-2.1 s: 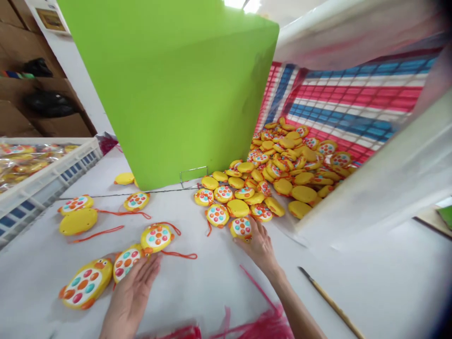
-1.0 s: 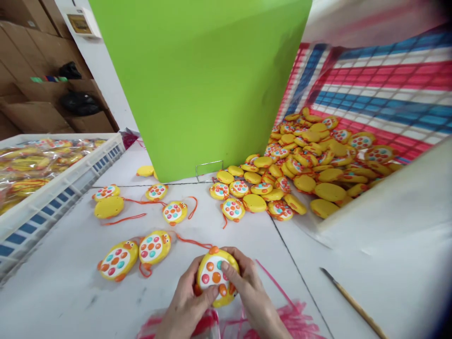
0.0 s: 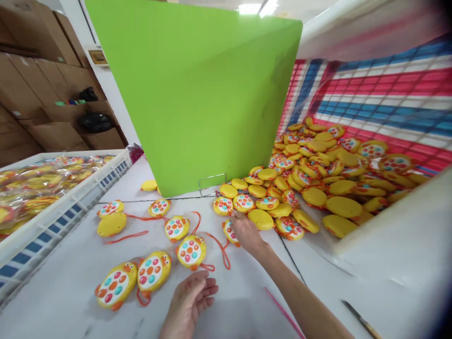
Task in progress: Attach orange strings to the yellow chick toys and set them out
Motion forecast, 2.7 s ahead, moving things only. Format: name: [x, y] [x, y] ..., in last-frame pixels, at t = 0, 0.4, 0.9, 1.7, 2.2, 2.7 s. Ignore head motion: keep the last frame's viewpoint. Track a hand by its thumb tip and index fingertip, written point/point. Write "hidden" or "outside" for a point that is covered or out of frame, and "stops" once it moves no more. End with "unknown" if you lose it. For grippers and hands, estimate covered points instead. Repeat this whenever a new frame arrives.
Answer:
yellow chick toy: [232, 231] [225, 280] [232, 306] [232, 320] [232, 316] [226, 316]
left hand: [208, 276]/[208, 273] [223, 274]/[218, 260] [238, 306]/[227, 283] [244, 332]/[216, 283] [243, 329]/[215, 283] [240, 326]/[213, 285]
right hand: [234, 226]/[230, 227] [240, 274]/[235, 256] [240, 307]/[234, 296] [245, 321]/[234, 296] [261, 296]/[251, 293] [253, 301]/[248, 299]

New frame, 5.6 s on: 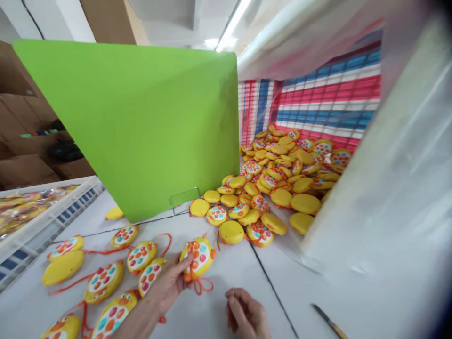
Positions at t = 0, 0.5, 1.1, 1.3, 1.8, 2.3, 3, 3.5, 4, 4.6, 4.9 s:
yellow chick toy: [197, 257] outside outside outside outside [163, 333] outside outside outside outside outside
wooden-handled knife tool: [335, 327] [335, 327] [335, 327] [335, 327] [335, 327] [335, 327] [335, 327] [335, 327] outside outside outside
left hand: [196, 253]/[194, 258] [203, 338]/[203, 306] outside/[177, 319] outside/[171, 332] outside/[181, 321] [153, 329]/[156, 320] outside/[171, 324] outside outside outside/[129, 336] outside/[135, 332]
right hand: [231, 293]/[225, 301] [207, 336]/[201, 324] outside/[189, 331] outside [200, 337]/outside [209, 326]/[199, 326] [204, 333]/[197, 318] [262, 323]/[259, 305] outside outside outside

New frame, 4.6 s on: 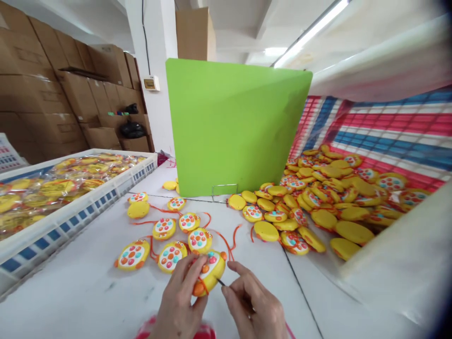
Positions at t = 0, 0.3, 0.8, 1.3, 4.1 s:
yellow chick toy: [209, 272] [211, 272] [211, 274] [210, 273] [167, 241]
wooden-handled knife tool: [226, 287] [227, 281] [228, 276] [225, 278] [311, 281]
left hand: [192, 285]/[205, 256] [197, 284]/[207, 256] [200, 282]/[207, 257] [200, 284]/[207, 260] [270, 241]/[277, 228]
right hand: [227, 286]/[230, 302] [229, 279]/[231, 296] [230, 277]/[232, 291] [229, 278]/[231, 298] [318, 285]/[307, 284]

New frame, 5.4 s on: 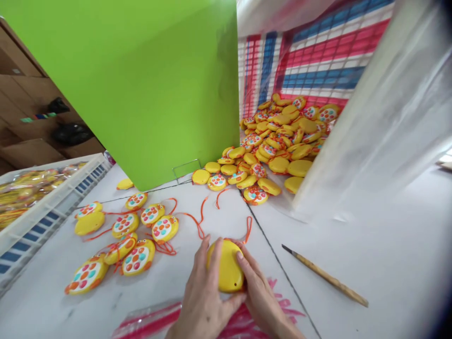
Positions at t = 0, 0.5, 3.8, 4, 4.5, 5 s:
yellow chick toy: [226, 265] [212, 265] [140, 226] stops
yellow chick toy: [201, 176] [201, 176] [214, 238] [217, 261] [217, 287] [217, 263]
left hand: [233, 286]/[220, 241] [197, 253]/[209, 249] [206, 230]/[206, 218] [209, 254]/[209, 237] [209, 269]/[215, 250] [214, 277]/[213, 263]
right hand: [239, 253]/[231, 242] [224, 260]/[221, 247] [238, 244]/[230, 242] [232, 254]/[224, 251] [226, 260]/[218, 261] [226, 260]/[221, 255]

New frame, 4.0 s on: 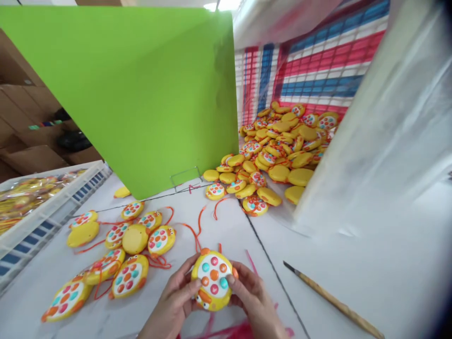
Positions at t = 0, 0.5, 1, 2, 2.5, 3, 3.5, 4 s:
yellow chick toy: [214, 280] [213, 310] [213, 282] [182, 214] stops
yellow chick toy: [237, 186] [237, 186] [237, 186] [237, 186] [238, 186] [226, 239] [217, 275] [206, 280]
left hand: [204, 273]/[205, 253] [202, 292]/[210, 267] [208, 301]/[208, 283] [185, 232]/[189, 234] [240, 192]/[240, 180] [215, 248]/[226, 229] [197, 299]/[219, 271] [199, 282]/[191, 261]
right hand: [228, 274]/[220, 269] [221, 281]/[214, 280] [221, 281]/[217, 274] unknown

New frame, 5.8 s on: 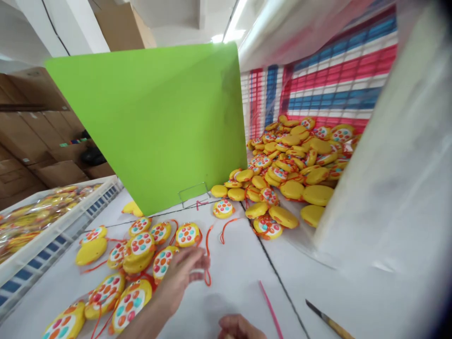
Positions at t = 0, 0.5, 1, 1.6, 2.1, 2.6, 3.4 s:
yellow chick toy: [223, 208] [229, 207] [226, 255] [223, 329] [218, 328] [218, 334] outside
left hand: [199, 248]/[204, 250] [235, 208]/[227, 201] [221, 250]/[222, 238] [219, 324]/[226, 286] [216, 333]/[214, 303] outside/[214, 303] outside/[213, 305]

